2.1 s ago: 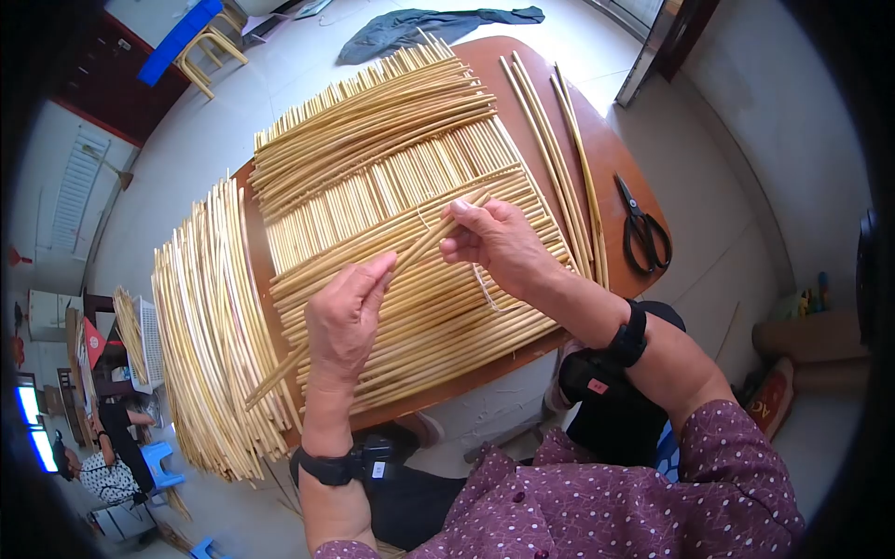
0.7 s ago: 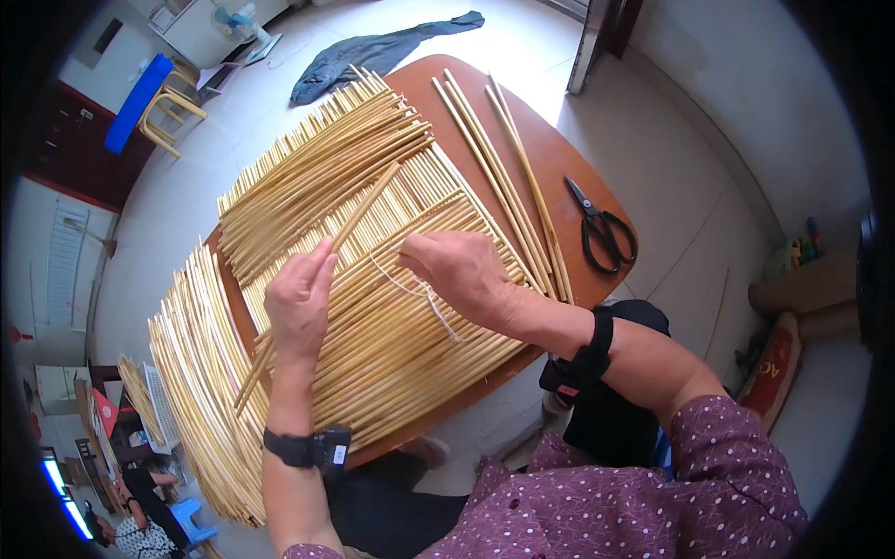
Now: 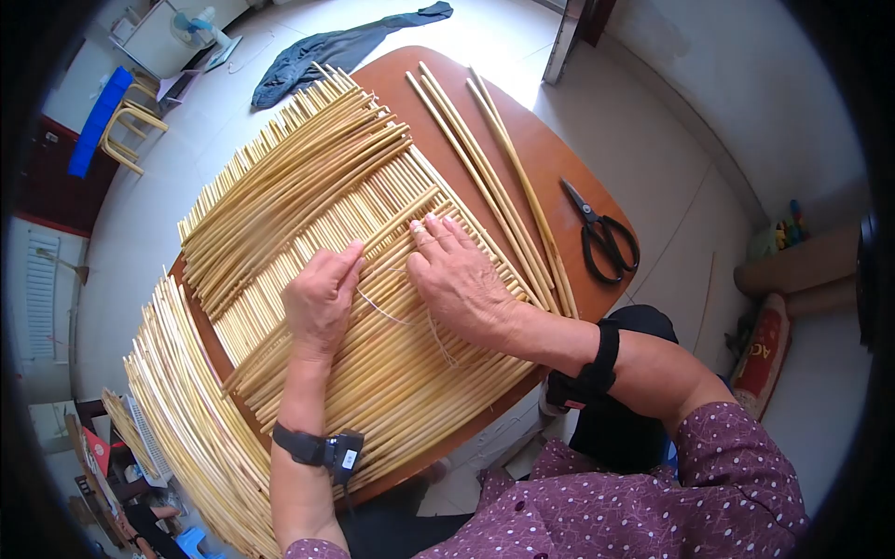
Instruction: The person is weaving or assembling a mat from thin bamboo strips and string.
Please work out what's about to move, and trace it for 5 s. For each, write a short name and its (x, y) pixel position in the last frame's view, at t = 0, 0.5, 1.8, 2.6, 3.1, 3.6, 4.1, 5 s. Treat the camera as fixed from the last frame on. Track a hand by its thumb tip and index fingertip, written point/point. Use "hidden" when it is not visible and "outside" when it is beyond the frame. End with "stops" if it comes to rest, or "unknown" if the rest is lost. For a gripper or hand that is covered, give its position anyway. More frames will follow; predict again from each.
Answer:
pair of thin bamboo sticks: (333, 267) (332, 263) (326, 273) (327, 272) (311, 281) (306, 371) (293, 376) (300, 375)
white string with needle: (424, 319) (424, 319) (424, 319) (424, 321) (418, 317) (365, 336) stops
left hand: (361, 260)/(358, 242) (367, 260)/(367, 242) (352, 262)/(356, 244) (360, 261)/(358, 256) (344, 265)/(344, 258) (316, 369)/(306, 353) (304, 376)/(290, 362) (310, 376)/(295, 361)
right hand: (424, 272)/(427, 264) (423, 271)/(426, 263) (424, 269)/(423, 250) (417, 269)/(423, 251) (419, 271)/(421, 259) (362, 386)/(373, 375) (346, 390)/(336, 377) (351, 386)/(344, 375)

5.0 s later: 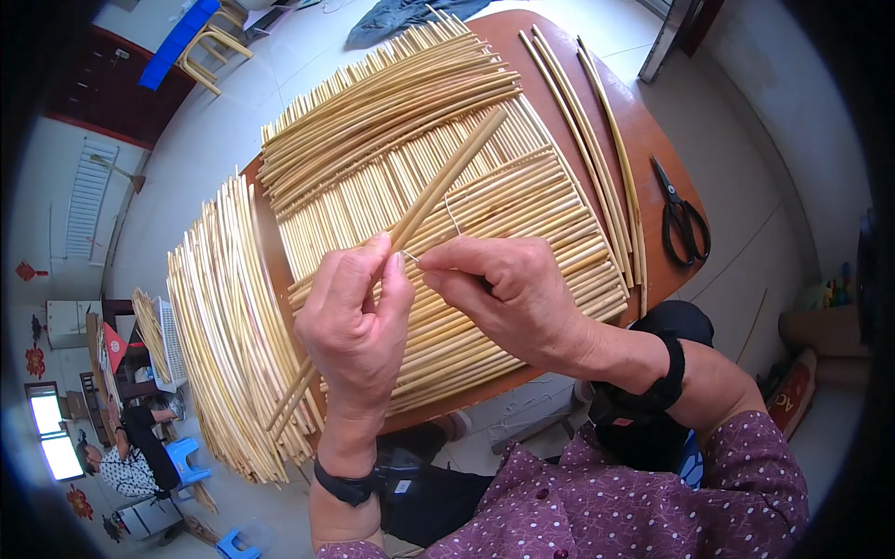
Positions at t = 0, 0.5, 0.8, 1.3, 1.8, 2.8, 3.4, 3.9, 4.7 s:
pair of thin bamboo sticks: (383, 257) (391, 258) (394, 258) (392, 258) (400, 257) (406, 267) (427, 328) (427, 293) (372, 257)
white string with needle: (459, 232) (459, 231) (459, 228) (457, 230) (459, 225) (459, 276) (461, 334) (492, 318) (478, 283)
left hand: (392, 262)/(385, 239) (401, 265)/(396, 239) (405, 264)/(398, 240) (396, 261)/(395, 237) (410, 258)/(392, 231) (418, 276)/(402, 257) (420, 343)/(429, 339) (431, 298)/(423, 289) (393, 249)/(384, 247)
right hand: (436, 279)/(431, 267) (438, 275)/(435, 265) (437, 270)/(432, 258) (433, 271)/(428, 259) (436, 262)/(429, 248) (442, 266)/(418, 258) (450, 309)/(429, 304) (448, 296)/(425, 275) (462, 230)/(476, 195)

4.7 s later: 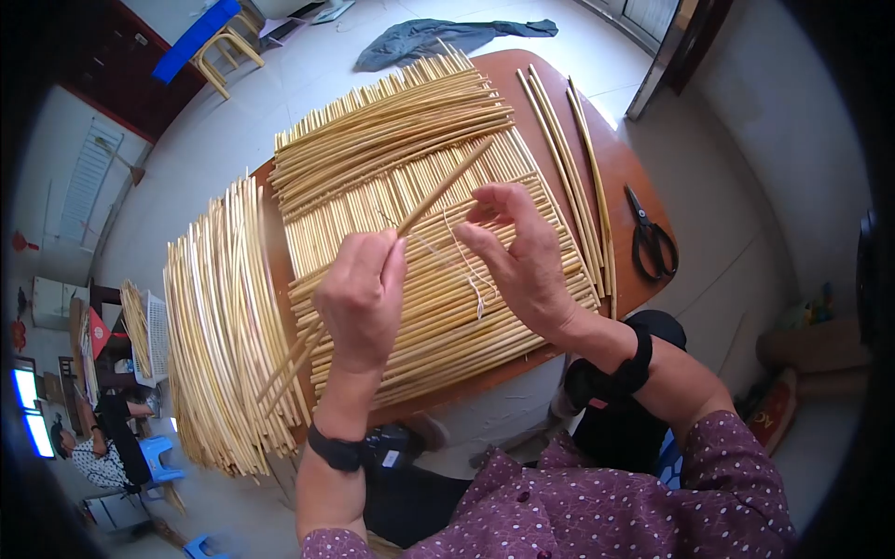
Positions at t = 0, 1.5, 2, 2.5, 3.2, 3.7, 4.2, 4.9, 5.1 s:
pair of thin bamboo sticks: (382, 249) (395, 217) (397, 211) (405, 220) (411, 221) (407, 221) stops
white string with needle: (468, 277) (438, 233) (443, 221) (469, 145) (477, 133) (478, 127) (486, 126) (497, 118) (499, 122)
left hand: (399, 243)/(393, 240) (438, 200)/(430, 201) (439, 189)/(435, 186) (442, 200)/(439, 201) (445, 206)/(440, 207) (434, 207)/(435, 204) (483, 238)/(475, 190) unknown
right hand: (459, 230)/(471, 204) outside (443, 176)/(439, 174) (446, 123)/(451, 125) (477, 78)/(478, 81) (460, 73)/(458, 77) (466, 80)/(463, 83) (487, 79)/(480, 83) (511, 127)/(504, 132)

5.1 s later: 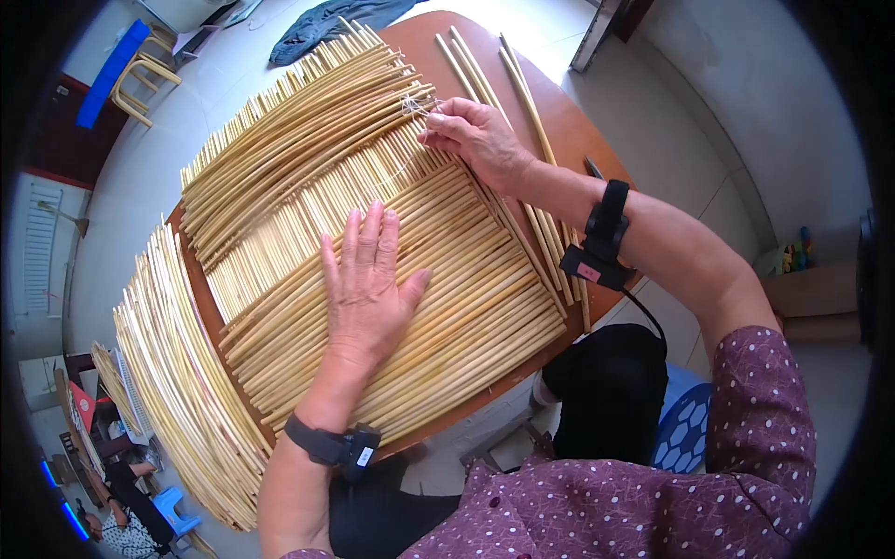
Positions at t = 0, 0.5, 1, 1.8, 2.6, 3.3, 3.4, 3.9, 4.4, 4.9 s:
white string with needle: (414, 108) (400, 116) (404, 117) (478, 436) (469, 331) (393, 290) (390, 287) (392, 285) (427, 264) (424, 262)
right hand: (429, 112)/(422, 119) (401, 150)/(403, 156) (378, 55)/(375, 63) (544, 547)/(530, 546) (437, 247)/(441, 237) (398, 244)/(401, 235) (390, 263)/(390, 245) (391, 296)/(395, 281) (358, 218)/(342, 209) (347, 196)/(349, 193)

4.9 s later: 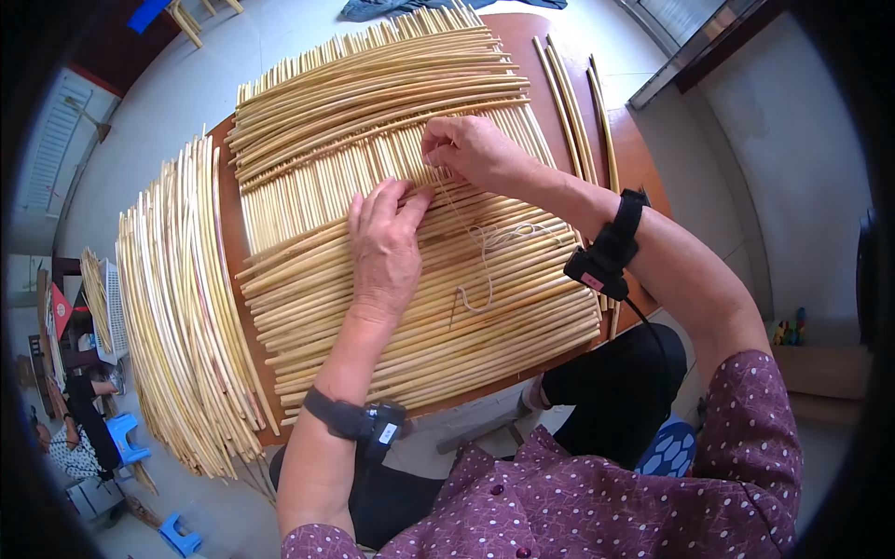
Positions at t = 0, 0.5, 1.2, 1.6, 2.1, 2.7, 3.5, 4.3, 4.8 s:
white string with needle: (487, 238) (477, 228) (470, 288) (480, 229) (461, 398) (515, 347) (566, 303) (518, 267) (506, 271)
left hand: (405, 214)/(428, 192) (406, 218)/(433, 191) (419, 215)/(439, 191) (415, 217)/(438, 187) (420, 217)/(443, 188) (399, 217)/(423, 185) (388, 137)/(391, 114) (368, 147)/(369, 131) (361, 144)/(368, 130)
right hand: (430, 155)/(431, 152) (436, 146)/(436, 149) (465, 275)/(445, 257) (467, 284)/(465, 268) outside (442, 487)/(427, 475) (484, 429)/(486, 401) (458, 348)/(454, 326) (449, 343)/(422, 309)

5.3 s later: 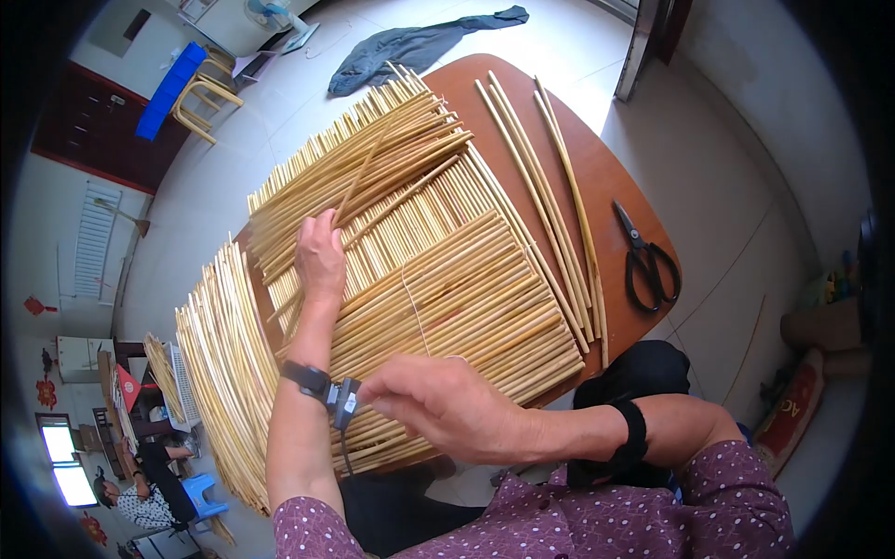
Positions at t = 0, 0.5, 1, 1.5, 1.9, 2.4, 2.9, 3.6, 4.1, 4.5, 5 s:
white string with needle: (427, 351) (432, 358) (436, 362) (438, 365) (435, 365) (434, 366) (434, 366) (432, 363) (437, 381) (412, 330) (427, 374)
pair of thin bamboo sticks: (333, 228) (330, 226) (336, 237) (341, 247) (340, 244) (333, 227) (334, 225) (276, 246) (386, 383) (385, 379) (372, 356)
single thin bamboo stick: (359, 233) (372, 261) (382, 271) (366, 247) (364, 237) stops
left hand: (337, 228)/(332, 213) (330, 226)/(325, 220) (343, 234)/(338, 234) (355, 259)/(348, 253) (351, 247)/(344, 239) (343, 228)/(335, 212) (332, 226)/(337, 224) (279, 239)/(286, 252) (362, 406)/(399, 431) (357, 405)/(389, 435) (349, 391)/(334, 375)
right hand: (376, 407)/(368, 392) (379, 415)/(373, 402) (381, 420)/(374, 408) (375, 426)/(369, 413) (373, 428)/(369, 413) (377, 428)/(371, 416) (372, 424)/(362, 408) (380, 411)/(362, 403) (401, 336)/(391, 339) (382, 352)/(384, 358) (409, 310)/(405, 322)

